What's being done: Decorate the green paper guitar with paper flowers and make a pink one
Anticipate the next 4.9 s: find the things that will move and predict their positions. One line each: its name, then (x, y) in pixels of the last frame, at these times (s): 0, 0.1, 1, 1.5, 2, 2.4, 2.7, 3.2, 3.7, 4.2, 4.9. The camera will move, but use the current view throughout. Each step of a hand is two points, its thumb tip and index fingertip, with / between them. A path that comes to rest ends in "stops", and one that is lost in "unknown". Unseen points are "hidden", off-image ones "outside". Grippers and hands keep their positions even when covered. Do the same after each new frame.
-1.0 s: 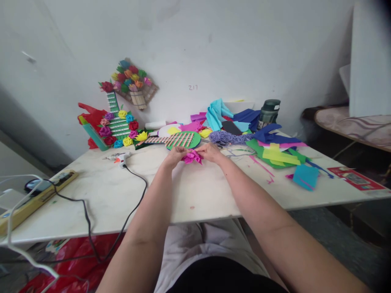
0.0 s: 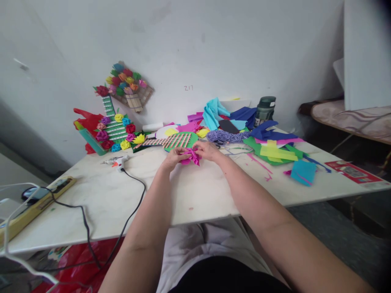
pink crepe paper petal strip: (191, 156) (191, 156) (191, 156) (192, 157) (194, 159) (193, 160) (192, 159) (193, 158) (189, 155) (187, 147) (192, 142)
left hand: (192, 156)/(189, 153) (192, 156)/(189, 153) (189, 151)/(188, 155) (190, 155)/(189, 155) (193, 154)/(192, 155) (192, 157)/(190, 158) (193, 156)/(189, 156) (191, 157)/(190, 153) (187, 154)/(186, 152) (185, 149)/(184, 146) (186, 145)/(188, 141)
right hand: (195, 152)/(192, 149) (196, 152)/(193, 150) (196, 151)/(193, 152) (196, 153)/(192, 151) (195, 153)/(193, 153) (195, 154)/(192, 154) (194, 153)/(191, 153) (193, 152)/(191, 150) (197, 151)/(194, 147) (201, 144)/(200, 145) (199, 142)/(198, 139)

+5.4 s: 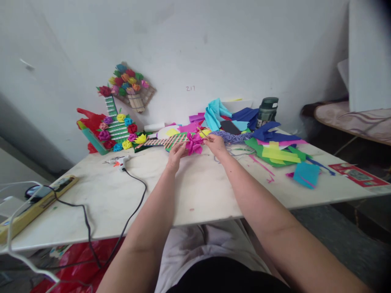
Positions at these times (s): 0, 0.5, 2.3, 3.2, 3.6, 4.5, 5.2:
pink crepe paper petal strip: (194, 143) (193, 156) (192, 152) (192, 154) (193, 157) (195, 162) (195, 161)
left hand: (186, 145)/(188, 142) (188, 146)/(189, 148) (186, 149)/(182, 151) (188, 151)/(185, 151) (190, 151)/(186, 151) (195, 154)/(192, 151) (194, 153)/(191, 149)
right hand: (203, 141)/(202, 141) (201, 148)/(199, 150) (201, 149)/(197, 145) (201, 150)/(196, 147) (199, 146)/(198, 145) (198, 150)/(197, 152) (198, 150)/(198, 153)

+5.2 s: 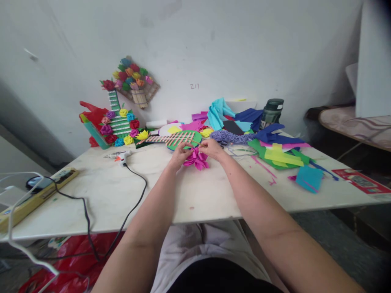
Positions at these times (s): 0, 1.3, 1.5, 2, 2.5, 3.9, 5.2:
left hand: (196, 151)/(193, 148) (199, 157)/(195, 155) (199, 154)/(194, 156) stops

